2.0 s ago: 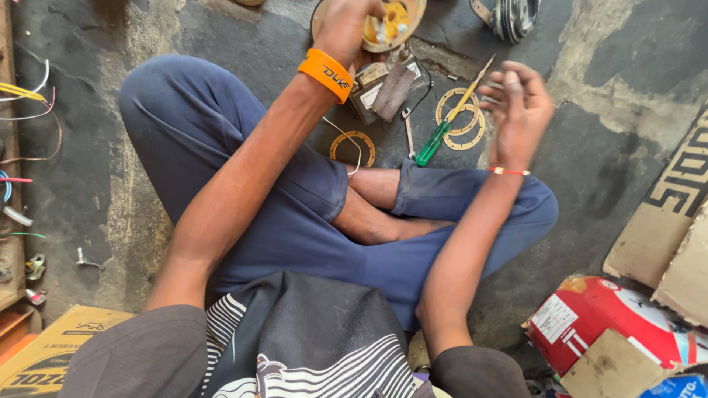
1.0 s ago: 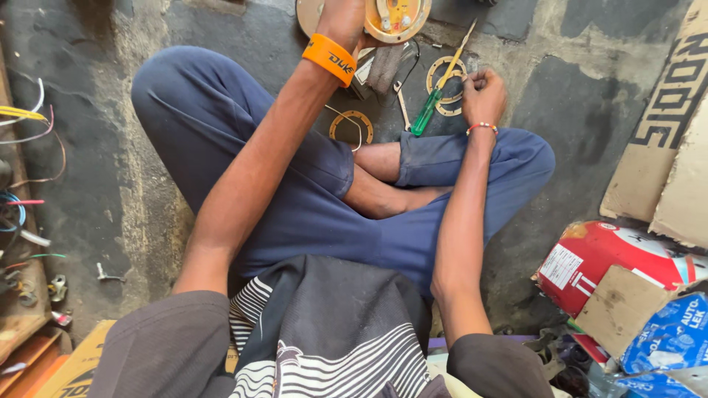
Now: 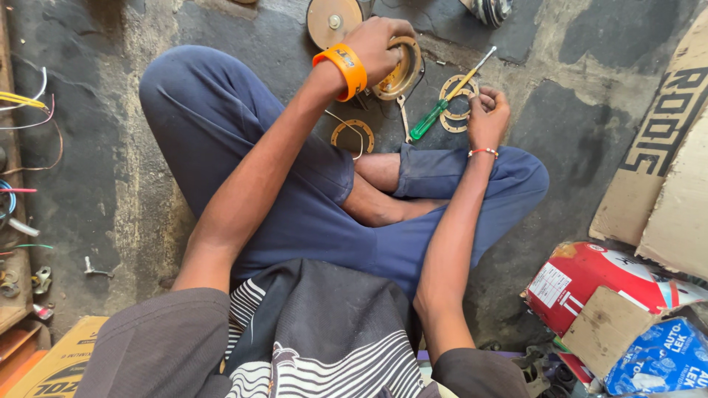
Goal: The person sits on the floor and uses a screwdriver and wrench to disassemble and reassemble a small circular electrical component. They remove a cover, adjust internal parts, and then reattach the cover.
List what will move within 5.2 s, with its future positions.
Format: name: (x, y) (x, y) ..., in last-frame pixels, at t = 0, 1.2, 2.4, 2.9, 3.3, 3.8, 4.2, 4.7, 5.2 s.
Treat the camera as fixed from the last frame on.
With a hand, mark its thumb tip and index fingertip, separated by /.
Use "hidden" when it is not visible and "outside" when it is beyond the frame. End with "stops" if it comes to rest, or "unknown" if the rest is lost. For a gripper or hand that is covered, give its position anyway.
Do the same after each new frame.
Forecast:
brass horn cover with coil: (396, 69) (382, 85) stops
black horn body with metal diaphragm: (334, 22) (334, 22) (349, 37) (362, 34) (377, 30) (410, 22) (379, 47) (376, 64) (379, 67)
tan gasket ring: (459, 96) (464, 104) (477, 101) (477, 97) (477, 97) (483, 96) (427, 53) (411, 52) (406, 48)
right hand: (471, 91)/(479, 85) (476, 99)/(487, 87) (496, 86)/(496, 83) (497, 82)/(495, 78) (497, 79)/(495, 77) (502, 83)/(501, 76) (470, 49)/(475, 41) (450, 42)/(454, 38) (443, 51)/(446, 51)

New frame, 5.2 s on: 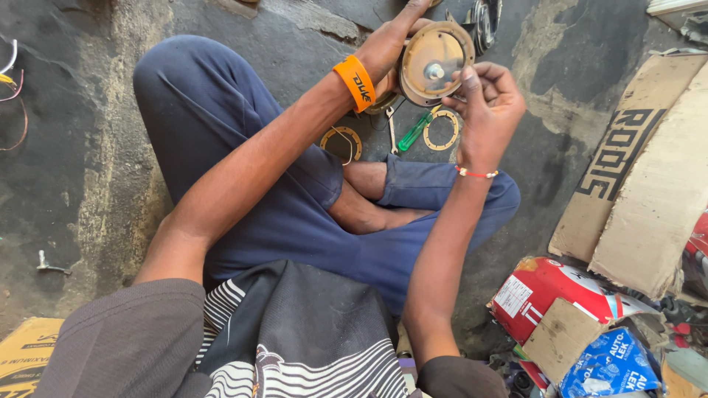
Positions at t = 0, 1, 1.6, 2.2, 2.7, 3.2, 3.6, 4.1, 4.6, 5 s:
black horn body with metal diaphragm: (434, 69) (434, 63) (439, 63) (437, 63) (437, 65) (440, 65) (444, 66) (448, 65) (447, 59) (437, 29)
tan gasket ring: (438, 60) (427, 70) (440, 61) (438, 63) (437, 65) (440, 65) (444, 66) (448, 65) (447, 59) (437, 30)
left hand: outside/(449, 36) (430, 17)/(451, 25) (431, 12)/(450, 26) (429, 48)/(452, 26) (425, 55)/(454, 27) (427, 55)/(456, 27) (431, 58)/(460, 28) (428, 59)/(458, 28) (433, 52)/(452, 23) (416, 22)/(426, 36)
right hand: (469, 67)/(470, 68) (459, 83)/(459, 80) (464, 77)/(463, 80) (462, 78)/(463, 81) (460, 79)/(461, 82) (439, 90)/(467, 68) (438, 93)/(473, 66) (443, 92)/(477, 65) (443, 85)/(480, 55) (466, 89)/(469, 75)

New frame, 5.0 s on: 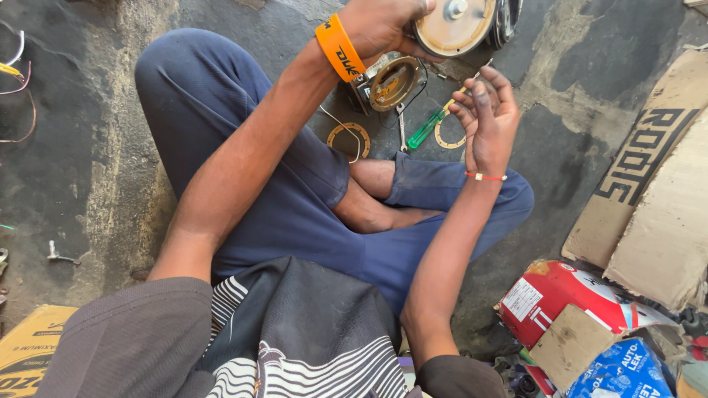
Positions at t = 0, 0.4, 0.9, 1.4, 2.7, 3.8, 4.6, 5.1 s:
black horn body with metal diaphragm: (455, 15) (461, 50) (460, 56) (465, 47) (449, 18) (453, 34) (450, 38) (446, 34)
tan gasket ring: (455, 17) (461, 49) (460, 55) (465, 46) (449, 18) (453, 34) (450, 38) (446, 33)
left hand: (432, 7)/(442, 22) (443, 39)/(459, 13) (443, 47)/(471, 9) (447, 41)/(465, 9) (427, 8)/outside (441, 25)/(447, 12) (456, 18)/(451, 15) (462, 8)/(448, 16)
right hand: (483, 82)/(487, 65) (494, 69)/(486, 56) (481, 69)/(475, 67) (460, 75)/(478, 46) (446, 76)/(451, 66) (490, 55)/(504, 53) (484, 53)/(496, 42) (487, 54)/(495, 38)

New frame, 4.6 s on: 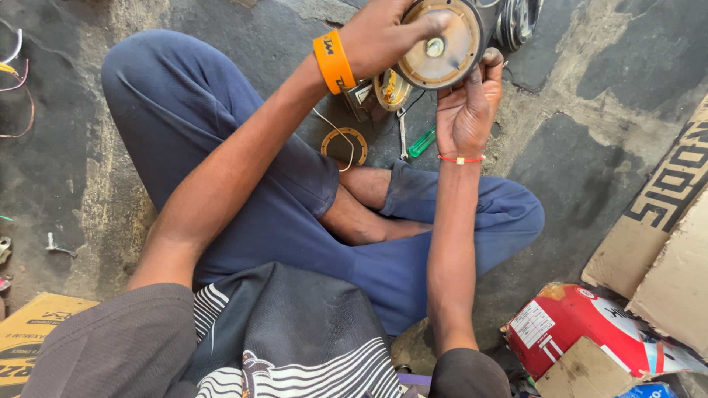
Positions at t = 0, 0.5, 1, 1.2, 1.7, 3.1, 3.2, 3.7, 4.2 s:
black horn body with metal diaphragm: (438, 44) (433, 41) (434, 40) (434, 41) (432, 44) (423, 58) (422, 57) (423, 52) (407, 34)
tan gasket ring: (438, 44) (433, 40) (434, 39) (434, 40) (432, 43) (423, 57) (422, 56) (423, 51) (407, 34)
left hand: (443, 24)/(441, 19) (448, 14)/(437, 21) (449, 20)/(432, 12) (448, 17)/(435, 16) (443, 17)/(433, 20) (453, 36)/(437, 42) (450, 37)/(432, 47) (450, 27)/(432, 33) outside/(428, 13)
right hand: (475, 61)/(489, 49) (476, 63)/(486, 45) (462, 65)/(476, 57) (461, 63)/(476, 57) (461, 63)/(474, 73) (460, 64)/(479, 60) (459, 66)/(479, 58) (463, 57)/(474, 50) (371, 98)/(402, 51)

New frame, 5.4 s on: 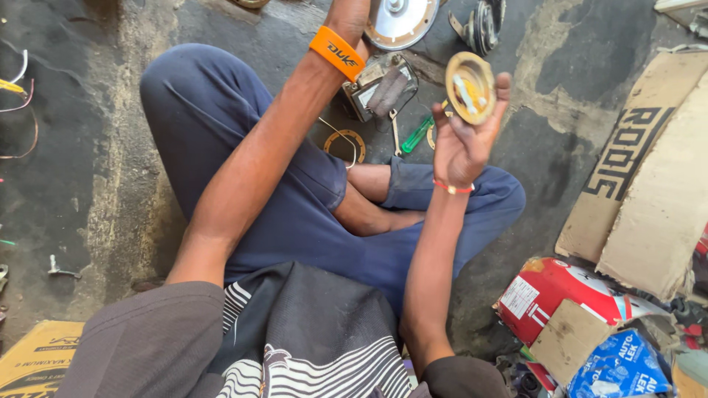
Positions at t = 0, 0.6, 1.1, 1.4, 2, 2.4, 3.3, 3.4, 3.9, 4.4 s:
brass horn cover with coil: (470, 87) (482, 119) (506, 112) (513, 98) (498, 98) (468, 89) (455, 86) (455, 86) (452, 87) (452, 92)
black horn body with metal diaphragm: (398, 13) (422, 47) (442, 76) (446, 77) (450, 81) (438, 83) (428, 87) (428, 88) (426, 88) (428, 94)
tan gasket ring: (398, 14) (422, 47) (442, 76) (446, 77) (450, 81) (444, 83) (435, 85) (435, 84) hidden hidden
left hand: outside (419, 6)/(441, 26) (426, 36)/(454, 64) (431, 42)/(460, 66) (435, 47)/(454, 67) (435, 52)/(456, 70) (436, 56)/(457, 72) stops
right hand: (455, 122)/(496, 78) (479, 157)/(487, 116) (523, 138)/(524, 103) (531, 131)/(533, 90) (500, 120)/(521, 85) (449, 107)/(487, 77) (435, 104)/(471, 75) (435, 104)/(471, 76) (433, 99)/(467, 74) (437, 94)/(466, 68)

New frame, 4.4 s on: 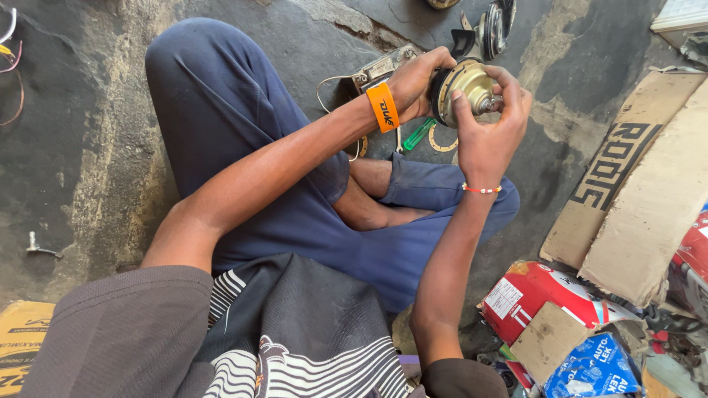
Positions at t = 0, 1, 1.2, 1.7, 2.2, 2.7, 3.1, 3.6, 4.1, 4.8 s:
brass horn cover with coil: (469, 93) (461, 93) (460, 93) (461, 105) (461, 104) (453, 103) (453, 106) (448, 106) (447, 90) (458, 59)
black horn body with metal diaphragm: (440, 93) (435, 93) (434, 93) (433, 102) (434, 102) (446, 97) (459, 98) (453, 96) (442, 76) (452, 42)
left hand: (451, 59)/(468, 74) (448, 56)/(464, 72) (449, 56)/(464, 73) (456, 68)/(466, 86) (459, 65)/(469, 88) (459, 69)/(465, 76) (465, 77)/(468, 80) (470, 71)/(468, 87) (459, 62)/(457, 67) (464, 25)/(465, 32)
right hand: (455, 94)/(488, 70) (478, 95)/(490, 66) (463, 125)/(483, 73) (459, 138)/(472, 76) (454, 139)/(469, 74) (496, 108)/(493, 95) (488, 114)/(479, 100) (484, 110)/(476, 97) (473, 111)/(459, 103) (446, 98)/(445, 85)

